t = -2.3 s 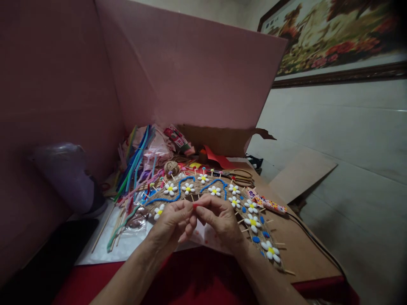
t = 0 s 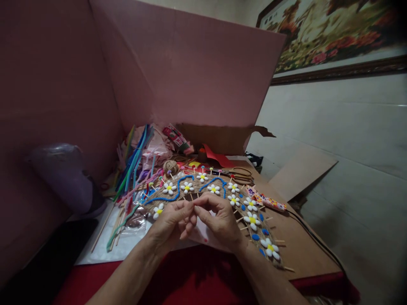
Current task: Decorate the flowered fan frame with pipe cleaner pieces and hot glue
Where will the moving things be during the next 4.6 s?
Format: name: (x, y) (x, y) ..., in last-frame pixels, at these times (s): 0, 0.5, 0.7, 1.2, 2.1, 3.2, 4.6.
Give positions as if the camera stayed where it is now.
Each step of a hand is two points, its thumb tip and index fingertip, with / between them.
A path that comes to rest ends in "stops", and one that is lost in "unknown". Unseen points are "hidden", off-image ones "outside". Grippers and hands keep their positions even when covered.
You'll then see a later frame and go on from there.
left hand: (196, 204)/(194, 215) (194, 202)/(193, 216) (194, 203)/(194, 215) (196, 205)/(194, 220) (193, 198)/(196, 208) stops
right hand: (195, 207)/(192, 208) (195, 205)/(192, 204) (195, 206)/(192, 205) (195, 209)/(193, 209) (197, 203)/(196, 206) (198, 208)/(193, 210) (269, 202)/(261, 194)

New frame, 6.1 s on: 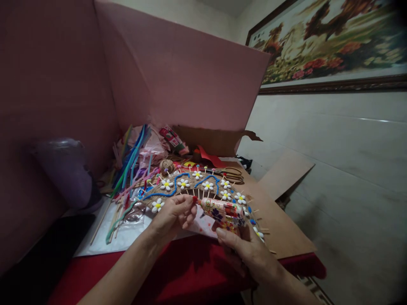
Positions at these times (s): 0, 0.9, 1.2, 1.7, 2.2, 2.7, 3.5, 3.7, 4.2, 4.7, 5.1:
floral patterned hot glue gun: (224, 213) (223, 212) (222, 212) (222, 211) (221, 210) (222, 210) (222, 208) (222, 206) (223, 205) (276, 191) (270, 201)
right hand: (217, 228)/(223, 248) (214, 224)/(224, 252) (214, 224)/(222, 249) (213, 224)/(220, 244) (211, 224)/(221, 252) (210, 223)/(218, 248) (213, 221)/(217, 236) (217, 218)/(215, 228) (223, 216)/(218, 225) (271, 205)/(267, 205) (281, 205)/(269, 194)

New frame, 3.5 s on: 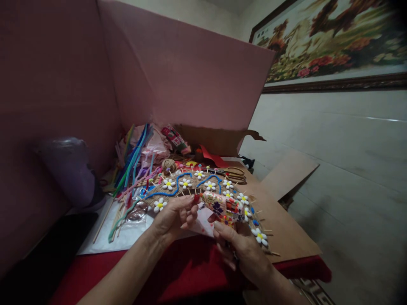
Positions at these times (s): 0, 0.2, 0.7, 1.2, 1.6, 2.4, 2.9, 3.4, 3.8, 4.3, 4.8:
small red pipe cleaner piece: (197, 198) (197, 199) (197, 200) (197, 200) (197, 199) (197, 199) (160, 169) (134, 179) (144, 183) (145, 186) (145, 187)
floral patterned hot glue gun: (225, 208) (225, 207) (226, 206) (280, 191) (273, 201) (262, 204) stops
left hand: (197, 197)/(197, 204) (197, 197)/(198, 203) (198, 197)/(197, 204) (198, 198)/(198, 204) (198, 198)/(198, 203) (199, 197)/(197, 204) (162, 171)/(162, 170) (138, 178)/(134, 181) (146, 185)/(141, 189) stops
right hand: (216, 222)/(219, 237) (220, 219)/(217, 228) (226, 216)/(220, 225) (275, 206)/(271, 206) (285, 206)/(272, 195) (273, 196)/(262, 186) (204, 207)/(202, 203) (178, 230)/(182, 215) (179, 236)/(182, 215) (187, 229)/(178, 212) (187, 229)/(180, 213)

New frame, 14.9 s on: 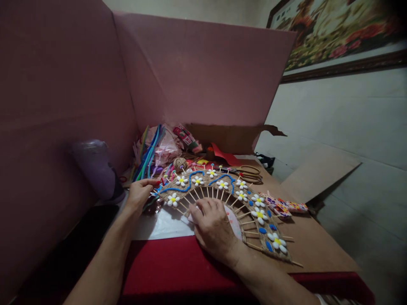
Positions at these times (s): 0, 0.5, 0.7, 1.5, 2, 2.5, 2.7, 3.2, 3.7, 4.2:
left hand: (154, 189)/(159, 183) (153, 187)/(158, 182) (150, 180)/(151, 177) (154, 178)/(153, 180) (143, 168)/(145, 166) (132, 178)/(134, 176) unknown
right hand: (196, 223)/(190, 206) (196, 224)/(189, 206) (197, 224)/(190, 207) (189, 226)/(186, 213) (189, 229)/(187, 216) (190, 229)/(190, 218) (190, 228)/(190, 218) (190, 226)/(191, 219) (190, 226)/(190, 219) (191, 222)/(190, 220)

